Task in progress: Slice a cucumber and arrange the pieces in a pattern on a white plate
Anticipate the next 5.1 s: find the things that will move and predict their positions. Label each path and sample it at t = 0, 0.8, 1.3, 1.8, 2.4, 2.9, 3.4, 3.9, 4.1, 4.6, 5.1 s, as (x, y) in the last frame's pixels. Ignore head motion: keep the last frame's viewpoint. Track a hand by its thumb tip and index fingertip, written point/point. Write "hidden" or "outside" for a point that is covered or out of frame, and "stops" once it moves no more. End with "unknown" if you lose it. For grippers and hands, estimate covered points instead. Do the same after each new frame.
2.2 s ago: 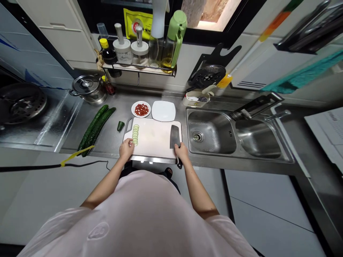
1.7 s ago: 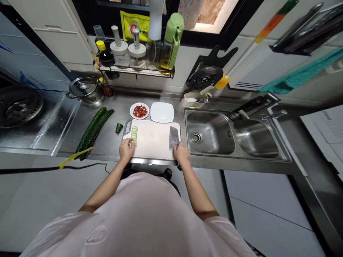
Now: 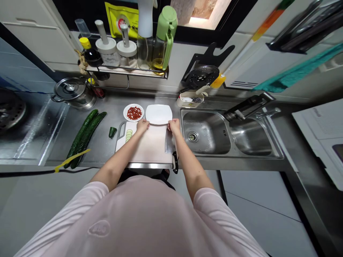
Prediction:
white square plate: (159, 114) (150, 139) (149, 142) stops
thin cucumber slice: hidden hidden hidden hidden hidden hidden (128, 149) (134, 145) (141, 142) stops
left hand: (149, 122)/(148, 122) (139, 148)/(136, 150) (139, 152)/(135, 152) (139, 154)/(135, 153) (138, 154)/(136, 153) (126, 151)/(124, 150) (127, 151)/(126, 151) (133, 145)/(131, 143) (140, 141)/(138, 138) (142, 140)/(140, 136) (140, 138)/(144, 142)
right hand: (170, 121)/(172, 119) (163, 146)/(168, 146) (161, 150)/(165, 149) (160, 152)/(164, 150) (160, 153)/(163, 151) (161, 153)/(163, 149) (163, 152)/(164, 148) (160, 146)/(159, 143) (154, 140)/(153, 136) (148, 139)/(146, 140) (148, 141)/(146, 142)

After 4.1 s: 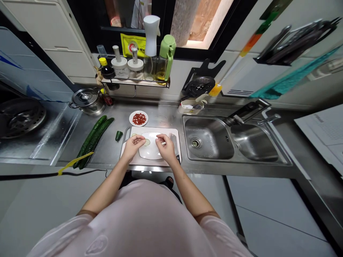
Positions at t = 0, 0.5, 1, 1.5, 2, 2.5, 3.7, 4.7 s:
thin cucumber slice: (146, 143) (149, 139) (148, 141) (149, 139) (150, 137) (151, 136) stops
left hand: (145, 141)/(144, 139) (148, 139)/(146, 136) (146, 138)/(149, 142) (149, 140)/(147, 138) (150, 140)/(147, 133) (151, 138)/(149, 131) (150, 136)/(151, 131) (151, 137)/(153, 133)
right hand: (158, 140)/(157, 137) (153, 139)/(151, 140) (153, 140)/(151, 141) (152, 141)/(151, 142) (153, 140)/(152, 142) (154, 138)/(153, 139) stops

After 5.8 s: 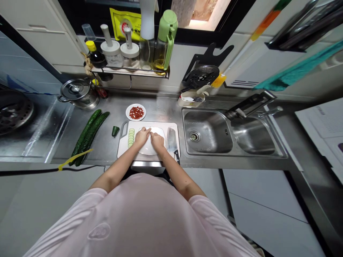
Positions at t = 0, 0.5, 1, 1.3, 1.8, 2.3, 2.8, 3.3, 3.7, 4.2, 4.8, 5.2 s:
left hand: (150, 133)/(151, 129) (149, 132)/(150, 128) (149, 132)/(150, 129) (149, 132)/(150, 129) (149, 132)/(150, 129) (150, 132)/(149, 130) (150, 132)/(149, 130) (150, 132)/(149, 130) (150, 132)/(149, 129) (148, 133)/(148, 131) (131, 142)/(131, 140) (130, 147)/(127, 147)

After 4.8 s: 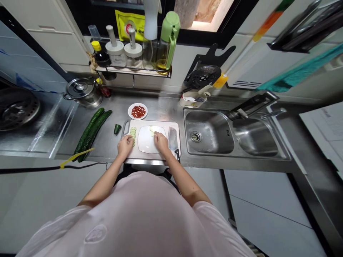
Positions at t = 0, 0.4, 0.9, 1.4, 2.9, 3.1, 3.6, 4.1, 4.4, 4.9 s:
thin cucumber slice: hidden (132, 144) (136, 141) (146, 139) (146, 135) (146, 136) (146, 136) (149, 136) (151, 133) (152, 133)
left hand: (132, 139)/(132, 138) (132, 145)/(129, 145) (136, 141)/(132, 141) (144, 137)/(143, 138) (146, 137)/(143, 134) (147, 137)/(143, 134) (147, 137)/(144, 134) (149, 138)/(146, 134) (150, 135)/(148, 132) (149, 132)/(149, 131)
right hand: (156, 136)/(155, 132) (156, 139)/(155, 135) (151, 139)/(150, 136) (150, 137)/(148, 138) (150, 137)/(149, 139) (150, 136)/(150, 139) (150, 137)/(150, 137) (155, 136)/(153, 135) (155, 132)/(154, 131) (155, 130)/(154, 128)

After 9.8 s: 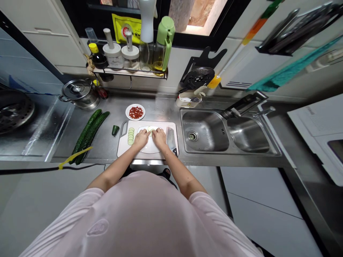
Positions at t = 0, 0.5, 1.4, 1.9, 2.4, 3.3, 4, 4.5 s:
thin cucumber slice: hidden hidden hidden hidden hidden (130, 143) (130, 143) (143, 139)
left hand: (148, 137)/(151, 132) (148, 137)/(151, 133) (148, 136)/(151, 133) (145, 138)/(148, 135) (134, 141)/(136, 138) (129, 144)/(127, 143) (131, 143)/(130, 142) (142, 139)/(140, 137)
right hand: (153, 134)/(152, 133) (153, 134)/(153, 132) (153, 135)/(153, 133) (156, 139)/(154, 136) (156, 141)/(154, 140) (162, 143)/(159, 142) (161, 144)/(158, 143) (152, 139)/(150, 136)

